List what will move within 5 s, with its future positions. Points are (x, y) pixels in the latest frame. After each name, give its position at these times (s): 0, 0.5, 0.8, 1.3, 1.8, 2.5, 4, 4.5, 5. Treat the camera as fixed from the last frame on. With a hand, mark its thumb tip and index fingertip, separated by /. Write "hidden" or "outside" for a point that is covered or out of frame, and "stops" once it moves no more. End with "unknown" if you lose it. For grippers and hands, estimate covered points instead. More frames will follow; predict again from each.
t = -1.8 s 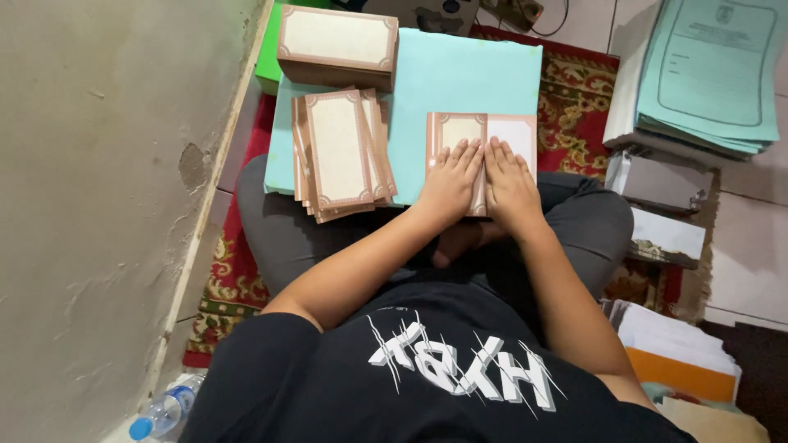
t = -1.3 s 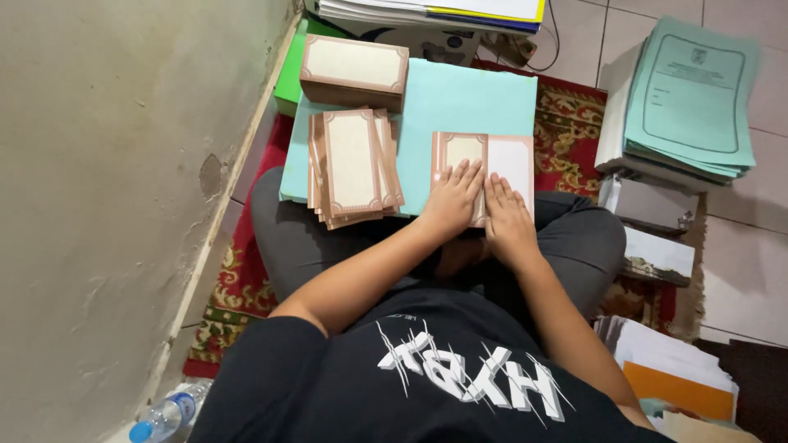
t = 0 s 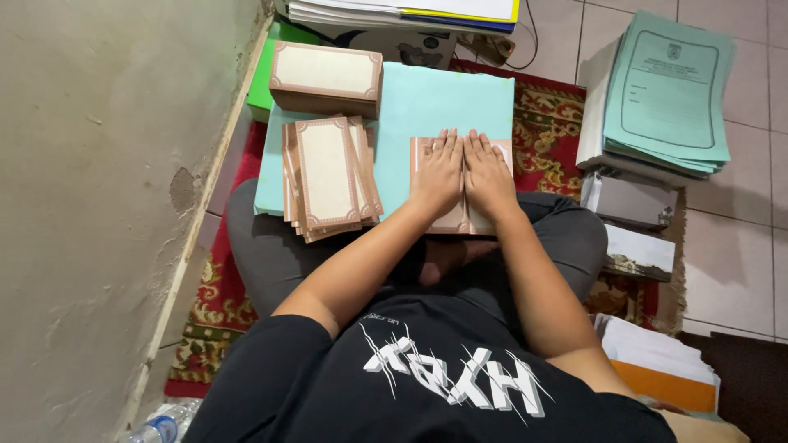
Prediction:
brown-bordered cream card: (441, 185) (441, 180) (441, 179) (442, 192) (331, 171) stops
brown-bordered cream card: (502, 155) (502, 155) (502, 155) (502, 155) (457, 187) (458, 188) (438, 190) (419, 195) (434, 185)
left hand: (458, 172)/(460, 139) (442, 244)/(470, 207) (445, 230)/(471, 214) (452, 242)/(473, 218) (363, 232)/(372, 206) (476, 215)/(470, 177) (470, 216)/(469, 177) (473, 200)/(472, 182) (472, 195)/(469, 196)
right hand: (469, 171)/(464, 138) (482, 179)/(482, 151) (484, 178)/(484, 151) (480, 180)/(483, 151) (485, 198)/(516, 176) (494, 205)/(522, 174) (499, 219)/(513, 179) (476, 225)/(479, 188) (487, 215)/(479, 184)

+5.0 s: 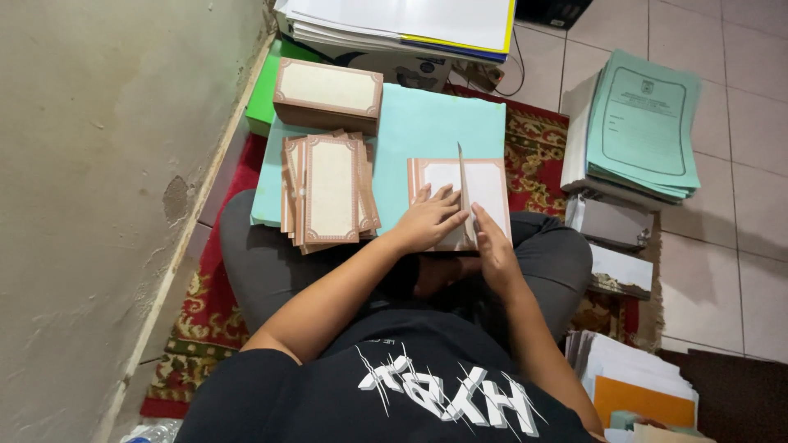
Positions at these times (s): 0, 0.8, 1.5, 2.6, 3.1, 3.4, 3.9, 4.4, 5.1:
brown-bordered cream card: (453, 202) (435, 206) (435, 206) (437, 204) (433, 205) (436, 206) (431, 209) (427, 203) (432, 202)
left hand: (466, 215)/(461, 216) (455, 198)/(462, 172) (452, 197)/(458, 165) (451, 194)/(456, 163) (451, 194)/(456, 164) (453, 194)/(460, 165) (454, 185)/(459, 159) (451, 209)/(447, 176) (455, 219)/(455, 186)
right hand: (480, 235)/(473, 205) (470, 239)/(458, 207) (468, 208)/(464, 175) (468, 247)/(465, 209) (463, 212)/(461, 178) (470, 242)/(465, 206) (465, 240)/(462, 201) (460, 190)/(457, 160) (461, 193)/(459, 163)

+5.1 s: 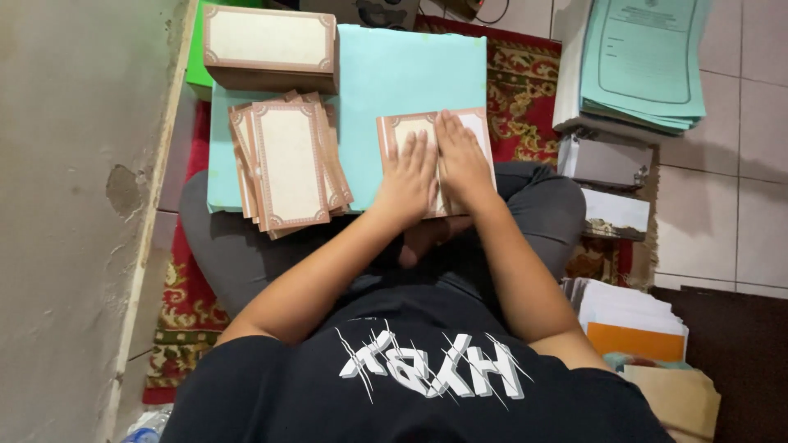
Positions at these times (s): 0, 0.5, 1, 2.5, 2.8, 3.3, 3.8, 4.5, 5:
brown-bordered cream card: (410, 165) (414, 168) (347, 149) (282, 165) stops
brown-bordered cream card: (474, 130) (474, 130) (416, 181) (408, 166) (400, 165) (405, 166) (409, 170) stops
left hand: (435, 182)/(433, 145) (440, 224)/(454, 196) (378, 214)/(392, 194) (418, 160)/(418, 131) (437, 165)/(442, 135) (435, 163)/(434, 129) (434, 163)/(436, 128) (430, 164)/(433, 127) (441, 143)/(446, 114)
right hand: (441, 152)/(437, 118) (471, 183)/(492, 164) (486, 173)/(493, 153) (439, 191)/(438, 169) (446, 198)/(439, 171) (449, 185)/(439, 151) (446, 148)/(441, 114) (443, 144)/(435, 112) (453, 202)/(448, 166)

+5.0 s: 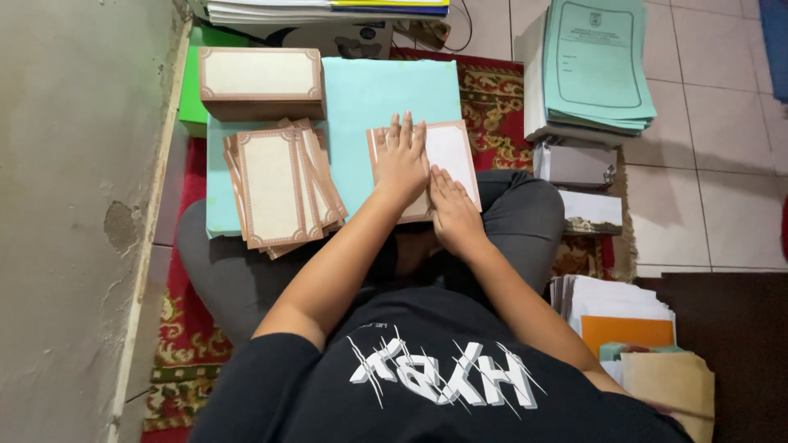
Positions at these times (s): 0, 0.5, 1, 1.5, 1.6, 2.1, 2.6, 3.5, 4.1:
brown-bordered cream card: (399, 175) (398, 173) (397, 178) (399, 174) (400, 174) (396, 170) (266, 160) (262, 182) (259, 181)
brown-bordered cream card: (448, 153) (448, 153) (448, 153) (448, 153) (448, 153) (448, 153) (416, 174) (413, 173) (398, 176)
left hand: (421, 153)/(422, 126) (417, 162)/(415, 131) (416, 165)/(414, 130) (424, 202)/(436, 171) (435, 219)/(433, 177) (401, 223)/(433, 194) (303, 218)/(319, 199) (324, 211)/(330, 189) (413, 203)/(411, 179)
right hand: (438, 209)/(429, 174) (434, 199)/(421, 164) (427, 171)/(418, 134) (437, 211)/(434, 189) (449, 201)/(446, 181) (450, 191)/(472, 168) (460, 189)/(475, 167) (467, 183)/(463, 176) (446, 210)/(418, 187)

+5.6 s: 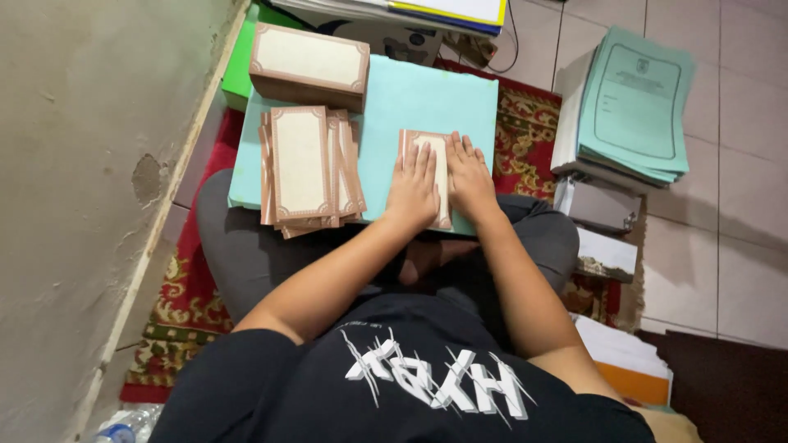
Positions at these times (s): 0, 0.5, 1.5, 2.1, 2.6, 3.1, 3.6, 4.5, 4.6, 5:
brown-bordered cream card: (426, 178) (425, 179) (429, 186) (422, 180) (421, 181) (426, 198) (337, 186) hidden hidden hidden
loose stack of folded brown-bordered cards: (310, 171) (310, 171) (310, 171) (310, 171) (310, 171) (310, 171) (330, 178) (278, 157) (302, 143) (469, 138)
left hand: (435, 188)/(433, 154) (437, 178)/(429, 145) (436, 167)/(448, 153) (435, 200)/(439, 166) (426, 237)/(436, 198) (432, 261)/(439, 233) (281, 181)/(247, 169) (281, 187)/(249, 169) (305, 177)/(289, 161) (297, 151)/(317, 151)
right hand: (451, 170)/(446, 139) (454, 213)/(445, 177) (456, 197)/(452, 161) (448, 170)/(443, 140) (456, 229)/(453, 201) (452, 207)/(449, 188) (363, 189)/(384, 154) (368, 228)/(368, 164) (382, 204)/(404, 194) (503, 155)/(486, 140)

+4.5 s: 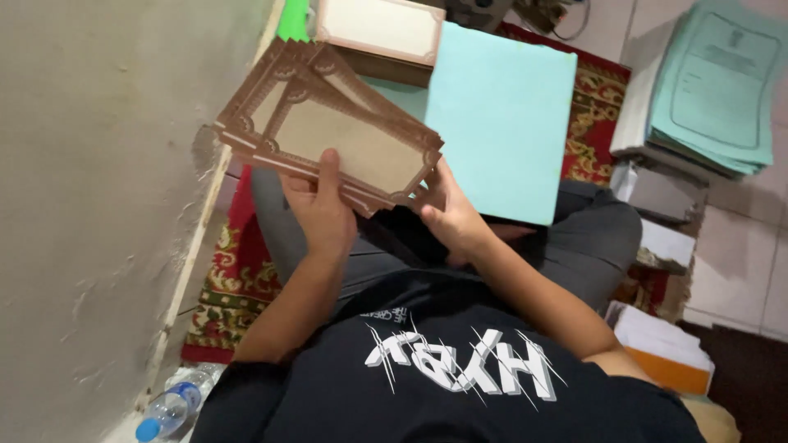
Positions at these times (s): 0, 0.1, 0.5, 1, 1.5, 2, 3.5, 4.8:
loose stack of folded brown-bordered cards: (332, 128) (361, 115) (551, 122) (519, 123) (474, 147) (486, 146) (466, 150) (468, 153)
left hand: (330, 159)/(297, 136) (359, 152)/(341, 132) (356, 125)/(375, 124) (367, 191)/(366, 191) (447, 170)/(418, 96) (456, 169)/(436, 125) (424, 160)/(418, 129) (427, 144)/(422, 132)
right hand: (423, 213)/(422, 138) (435, 185)/(460, 176) (577, 140)/(559, 120) (571, 154)/(543, 130) (508, 186)/(520, 148) (516, 178)/(530, 155) (511, 164)/(566, 101) (437, 141)/(433, 132)

